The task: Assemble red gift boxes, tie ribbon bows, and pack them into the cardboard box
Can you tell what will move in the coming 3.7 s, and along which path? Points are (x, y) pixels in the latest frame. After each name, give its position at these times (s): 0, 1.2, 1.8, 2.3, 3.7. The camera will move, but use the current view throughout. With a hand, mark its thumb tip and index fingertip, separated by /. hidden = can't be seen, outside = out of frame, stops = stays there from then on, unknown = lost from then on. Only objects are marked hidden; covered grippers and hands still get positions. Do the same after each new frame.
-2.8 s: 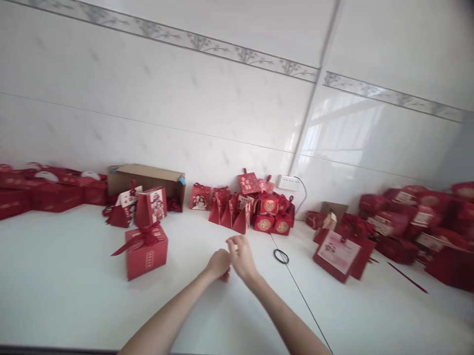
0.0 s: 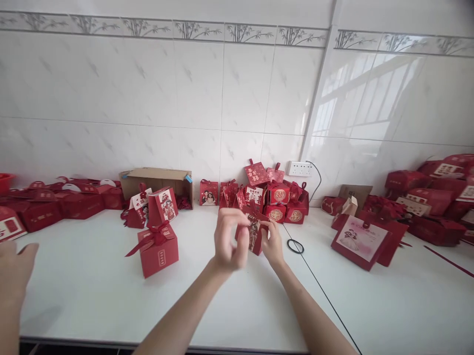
red gift box with wedding couple picture: (253, 235) (246, 249) (244, 252) (243, 253) (243, 257)
right hand: (264, 228)/(260, 224) (255, 228)/(253, 225) (252, 230)/(251, 228) (250, 232)/(250, 229) (249, 232)/(246, 230)

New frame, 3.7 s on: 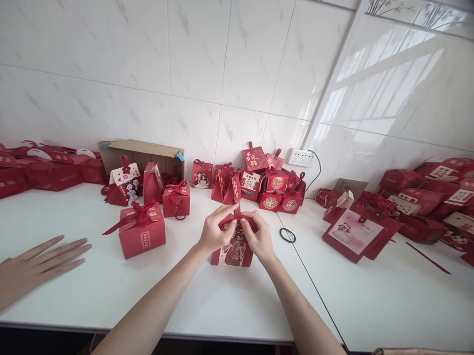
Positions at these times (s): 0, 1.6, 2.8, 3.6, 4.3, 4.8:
red gift box with wedding couple picture: (233, 246) (224, 249) (240, 249) (240, 249) (259, 219) (253, 221)
left hand: (234, 220)/(241, 205) (231, 219)/(234, 207) (240, 218)/(247, 213) (240, 220)/(249, 210) (252, 231)/(245, 205) (256, 242)/(243, 200)
right hand: (243, 219)/(239, 217) (234, 210)/(228, 215) (248, 225)/(246, 224) (249, 223)/(247, 226) (286, 208)/(285, 210) (270, 209)/(263, 213)

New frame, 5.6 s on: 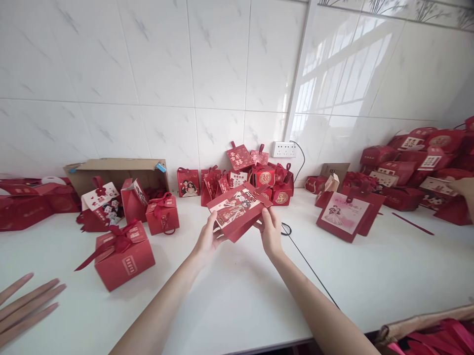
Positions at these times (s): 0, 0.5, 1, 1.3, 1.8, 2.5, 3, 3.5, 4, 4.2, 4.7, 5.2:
red gift box with wedding couple picture: (239, 211) (237, 209) (248, 219) (250, 221) (251, 224) (251, 222) (251, 219) (253, 223) (245, 210) (244, 209) (248, 217) (247, 214)
left hand: (217, 210)/(228, 212) (219, 212)/(229, 212) (246, 241)/(249, 229) (246, 243)/(245, 223) (248, 244)/(243, 219) (248, 243)/(246, 221) (243, 239)/(235, 217) (243, 242)/(236, 215) (238, 230)/(231, 212) (235, 225)/(236, 212) (252, 245)/(251, 225) (242, 235)/(249, 231)
right hand: (263, 207)/(258, 202) (259, 208)/(250, 207) unknown

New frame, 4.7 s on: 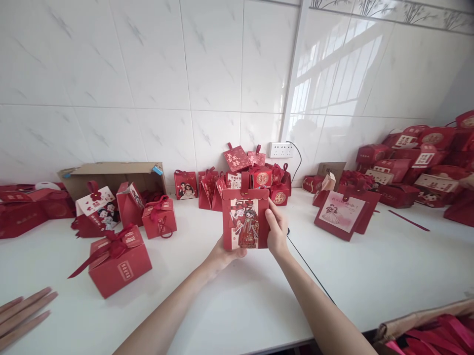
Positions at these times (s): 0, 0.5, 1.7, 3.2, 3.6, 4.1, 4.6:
left hand: (249, 247)/(248, 226) (240, 237)/(247, 232) (230, 226)/(232, 229) (253, 265)/(249, 242) (253, 264)/(248, 240) (250, 251)/(244, 229) (251, 248)/(233, 225)
right hand: (267, 208)/(263, 195) (265, 204)/(262, 198) (256, 206)/(247, 210) (262, 216)/(254, 204) (262, 216)/(254, 203) (266, 211)/(258, 208) unknown

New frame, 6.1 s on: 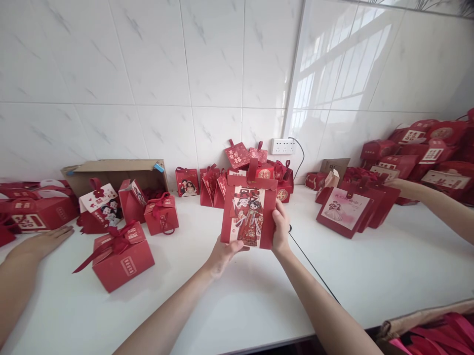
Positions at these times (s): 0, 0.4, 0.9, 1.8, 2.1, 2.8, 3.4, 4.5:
red gift box with wedding couple picture: (249, 213) (231, 205) (236, 217) (258, 223) (329, 324) hidden hidden outside
left hand: (244, 239)/(248, 227) (212, 214)/(233, 226) (219, 215)/(225, 222) (246, 233)/(252, 221) (312, 327)/(308, 295) unknown
right hand: (272, 208)/(264, 199) (255, 212)/(242, 203) (255, 206)/(247, 210) (259, 270)/(279, 238) outside unknown

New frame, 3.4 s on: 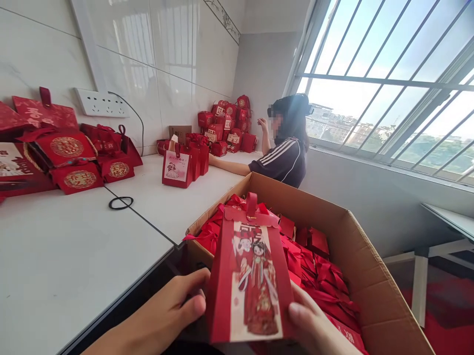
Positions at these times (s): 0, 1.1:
red gift box with wedding couple picture: (250, 278) (256, 189)
left hand: (216, 299)/(221, 304) (127, 224)/(125, 232)
right hand: (291, 298)/(263, 282) (250, 200)/(263, 197)

